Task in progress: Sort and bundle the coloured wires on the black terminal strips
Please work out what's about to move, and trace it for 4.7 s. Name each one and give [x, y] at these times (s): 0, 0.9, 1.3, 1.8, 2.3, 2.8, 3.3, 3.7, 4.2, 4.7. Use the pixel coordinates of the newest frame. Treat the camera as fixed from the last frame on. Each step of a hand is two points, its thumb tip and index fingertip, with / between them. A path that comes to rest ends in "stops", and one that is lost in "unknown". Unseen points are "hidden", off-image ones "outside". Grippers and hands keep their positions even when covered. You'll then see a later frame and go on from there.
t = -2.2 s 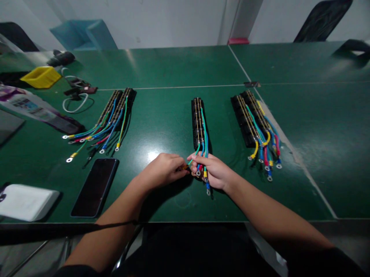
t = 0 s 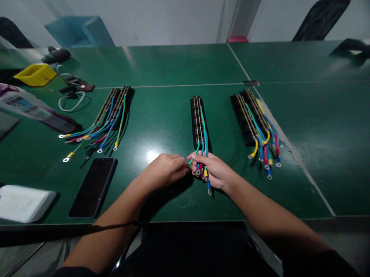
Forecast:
left hand: [187, 169]/[182, 171] [187, 170]/[182, 171] [188, 167]/[182, 172] [191, 163]/[190, 172] [193, 165]/[194, 170] [193, 163]/[194, 171] stops

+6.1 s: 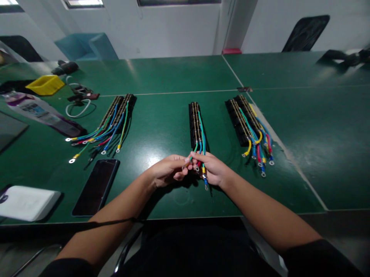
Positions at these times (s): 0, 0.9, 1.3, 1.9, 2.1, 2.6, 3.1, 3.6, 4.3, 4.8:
left hand: [192, 159]/[191, 168] [192, 161]/[189, 168] [192, 161]/[191, 168] [193, 160]/[189, 169] [193, 159]/[191, 169] [193, 161]/[189, 169] [190, 163]/[187, 170] [191, 172]/[184, 164] [185, 163]/[181, 165] [185, 164]/[180, 166]

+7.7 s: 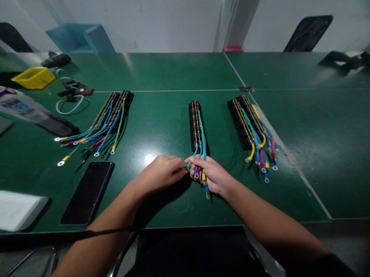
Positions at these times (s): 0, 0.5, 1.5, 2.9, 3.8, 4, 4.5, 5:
left hand: [185, 172]/[181, 173] [185, 173]/[181, 173] [186, 170]/[180, 175] [185, 169]/[181, 172] [192, 166]/[190, 173] stops
right hand: [190, 159]/[187, 161] [190, 159]/[187, 161] [189, 158]/[187, 161] [187, 158]/[192, 161] stops

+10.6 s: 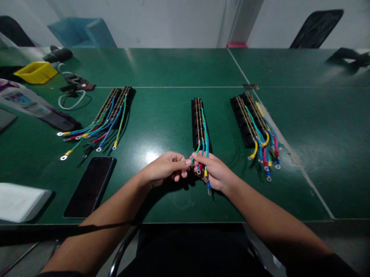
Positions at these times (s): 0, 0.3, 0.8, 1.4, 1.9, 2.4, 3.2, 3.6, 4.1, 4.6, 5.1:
left hand: [194, 162]/[189, 171] [192, 166]/[188, 171] [192, 174]/[185, 167] [187, 166]/[183, 168] [186, 167]/[182, 168] [185, 169]/[181, 170] [186, 167]/[181, 169] [186, 167]/[182, 169] [186, 167]/[183, 170] [180, 160]/[180, 159] [177, 153]/[176, 152]

